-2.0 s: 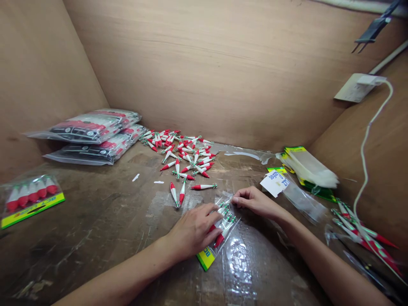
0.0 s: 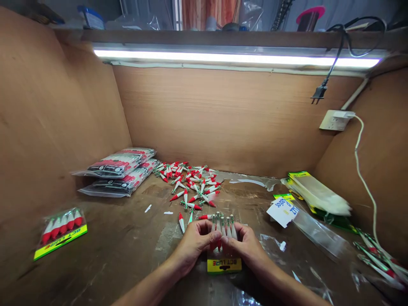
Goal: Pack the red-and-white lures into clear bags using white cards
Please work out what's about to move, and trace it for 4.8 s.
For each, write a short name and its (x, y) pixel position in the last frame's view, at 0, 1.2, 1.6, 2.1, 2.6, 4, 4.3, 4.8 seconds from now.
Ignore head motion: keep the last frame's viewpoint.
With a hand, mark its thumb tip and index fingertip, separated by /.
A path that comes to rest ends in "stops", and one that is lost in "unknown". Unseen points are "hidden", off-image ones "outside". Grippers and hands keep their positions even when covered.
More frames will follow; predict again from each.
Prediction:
clear bag of lures with yellow header: (224, 242) (228, 246) (228, 249) (225, 259) (219, 264) (226, 280) (220, 281) (220, 264)
left hand: (220, 233)/(217, 234) (227, 236)/(226, 231) (227, 237)/(226, 236) (228, 242)/(226, 244) (218, 260)/(216, 240) (221, 246)/(218, 235) (223, 235)/(226, 245) (218, 225)/(220, 229)
right hand: (223, 237)/(223, 237) (226, 234)/(227, 237) (226, 237)/(225, 234) (232, 229)/(226, 220) (232, 232)/(227, 232) (230, 236)/(225, 238) (229, 237)/(223, 235) (229, 227)/(228, 232)

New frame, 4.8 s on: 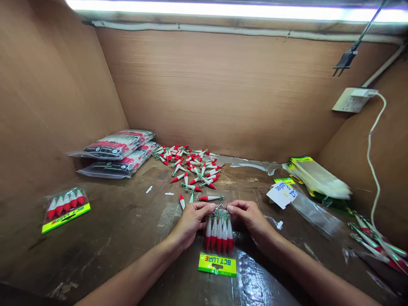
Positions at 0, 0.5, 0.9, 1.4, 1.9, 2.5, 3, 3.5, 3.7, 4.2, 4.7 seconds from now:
clear bag of lures with yellow header: (219, 241) (219, 246) (217, 247) (217, 247) (221, 248) (219, 261) (222, 246) (236, 255) (233, 254) (224, 263) (223, 259)
left hand: (217, 206)/(219, 210) (220, 210)/(222, 215) (221, 211)/(220, 213) (219, 207)/(221, 210) (219, 208)/(222, 206) (221, 215)/(226, 212) (217, 210)/(219, 203) (231, 220)/(231, 210) (228, 218)/(228, 209) (229, 220)/(226, 225) (222, 222)/(225, 222)
right hand: (228, 208)/(226, 213) (228, 210)/(228, 217) (227, 210)/(228, 216) (228, 211)/(229, 216) (232, 204)/(229, 193) (221, 200)/(221, 205) unknown

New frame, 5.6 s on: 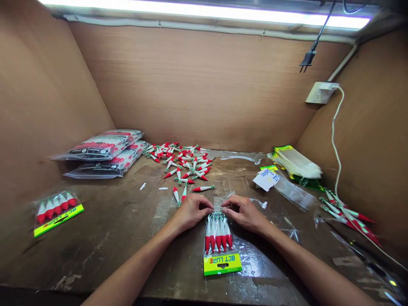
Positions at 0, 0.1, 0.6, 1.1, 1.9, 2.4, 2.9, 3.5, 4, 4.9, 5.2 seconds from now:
clear bag of lures with yellow header: (219, 241) (219, 242) (220, 242) (219, 244) (218, 245) (214, 249) (215, 250) (214, 251) (222, 240) (157, 211) (94, 208)
folded white card with blue lettering: (266, 179) (266, 179) (266, 179) (266, 179) (266, 179) (266, 179) (266, 179) (266, 179) (266, 179) (266, 179) (271, 171)
left hand: (212, 209)/(214, 209) (212, 210)/(214, 210) (218, 225)/(217, 214) (217, 223)/(216, 226) (217, 224)/(216, 225) (206, 243)/(209, 238) (203, 220)/(210, 218) (201, 215)/(207, 210) (223, 215)/(219, 210) (151, 182)/(152, 183) (119, 172)/(102, 161)
right hand: (226, 210)/(224, 210) (225, 210)/(222, 211) (227, 213)/(224, 214) (234, 223)/(227, 223) (226, 250)/(221, 228) (223, 256)/(218, 232) (224, 255)/(218, 233) (224, 255)/(217, 233) (244, 208)/(234, 206) (255, 202)/(250, 194) (263, 194)/(270, 177)

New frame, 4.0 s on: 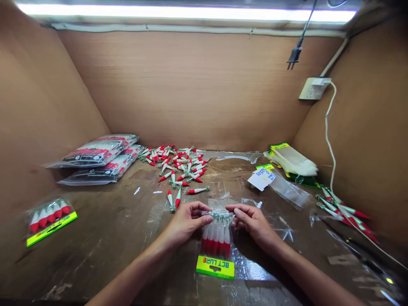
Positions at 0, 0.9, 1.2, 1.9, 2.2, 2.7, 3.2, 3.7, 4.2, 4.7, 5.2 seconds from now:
clear bag of lures with yellow header: (216, 243) (152, 215) (88, 214) stops
folded white card with blue lettering: (261, 178) (261, 178) (266, 171) (154, 168) (168, 172) (198, 198) (201, 203) (184, 189) (164, 171) (175, 178) (180, 181)
red-and-white lure: (197, 190) (197, 190) (197, 190) (189, 193) (207, 180) (225, 190) (206, 204) (184, 199) (165, 181) (175, 188) (180, 189)
red-and-white lure: (178, 198) (178, 198) (178, 198) (178, 198) (178, 198) hidden hidden hidden (177, 186) (215, 187) (203, 209)
left hand: (213, 218)/(210, 213) (142, 187)/(144, 188) (110, 178)/(93, 168) (163, 179)/(140, 158) (173, 187)/(155, 162) (191, 214)/(189, 180) (196, 217)/(197, 184) (179, 201)/(181, 173) (164, 185)/(147, 160) (173, 190)/(162, 164) (179, 193)/(170, 167)
right hand: (235, 210)/(226, 208) (248, 203)/(244, 195) (256, 195)/(264, 177) (194, 194)/(186, 185) (207, 179)/(206, 167) (232, 194)/(235, 191) (214, 206)/(207, 203) (191, 200)/(186, 196) (178, 200)/(175, 200) (215, 183)/(216, 171) (233, 189)/(234, 191)

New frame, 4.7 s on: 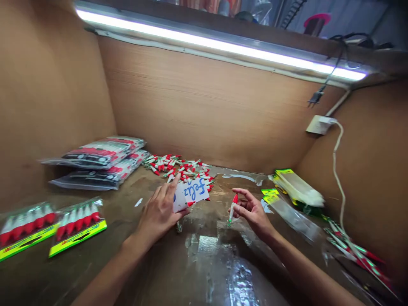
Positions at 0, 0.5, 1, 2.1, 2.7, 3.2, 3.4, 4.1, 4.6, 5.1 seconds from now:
folded white card with blue lettering: (190, 193) (196, 196) (194, 195) (205, 204) (212, 217) (213, 218) (213, 218) (195, 204) (166, 178) (177, 184)
red-and-white lure: (189, 204) (193, 206) (192, 206) (200, 214) (207, 228) (209, 230) (210, 231) (199, 215) (168, 187) (178, 193)
red-and-white lure: (233, 208) (220, 233) (209, 236) (261, 266) (250, 223) (244, 222) (238, 221) (199, 209) (166, 183) (175, 189)
red-and-white lure: (179, 225) hidden hidden hidden hidden hidden hidden hidden (179, 222) (223, 194)
left hand: (187, 207)/(181, 176) (192, 210)/(188, 180) (189, 209)/(185, 178) (198, 218)/(198, 186) (202, 230)/(207, 194) (203, 233)/(209, 195) (204, 233)/(209, 195) (192, 218)/(196, 183) (170, 191)/(151, 163) (177, 198)/(165, 168)
right hand: (237, 205)/(235, 191) (254, 214)/(253, 216) (219, 229)/(217, 232) (267, 260)/(258, 258) (260, 230)/(259, 227) (257, 231)/(252, 224) (251, 230)/(245, 223) (207, 209)/(202, 205) (178, 216)/(172, 217) (229, 203)/(215, 197)

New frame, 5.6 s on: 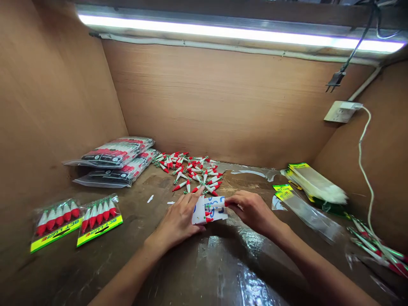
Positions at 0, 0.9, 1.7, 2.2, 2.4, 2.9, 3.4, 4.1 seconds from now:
folded white card with blue lettering: (208, 210) (214, 229) (215, 231) (215, 231) (215, 229) (217, 228) (221, 236) (221, 238)
red-and-white lure: (208, 220) (220, 241) (219, 242) (219, 241) (219, 240) (223, 241) (230, 251) (228, 252)
red-and-white lure: (208, 214) (221, 236) (219, 233) (219, 234) (220, 233) (223, 233) (230, 243) (228, 243)
red-and-white lure: (221, 205) (222, 233) (219, 227) (219, 228) (220, 227) (223, 226) (230, 237) (228, 236)
red-and-white lure: hidden (212, 192) (217, 187) (230, 183) (238, 191) (241, 210) (231, 227) (228, 229)
left hand: (203, 226)/(205, 189) (216, 250)/(217, 211) (211, 248)/(210, 207) (208, 249)/(209, 207) (204, 247)/(211, 208) (206, 244)/(213, 204) (211, 255)/(220, 210) (207, 261)/(218, 209)
right hand: (229, 205)/(225, 204) (220, 227)/(219, 229) (224, 188)/(224, 191) (238, 188)/(233, 192) (249, 196)/(243, 201) (252, 214)/(249, 210) (232, 228)/(228, 228) (244, 192)/(236, 192)

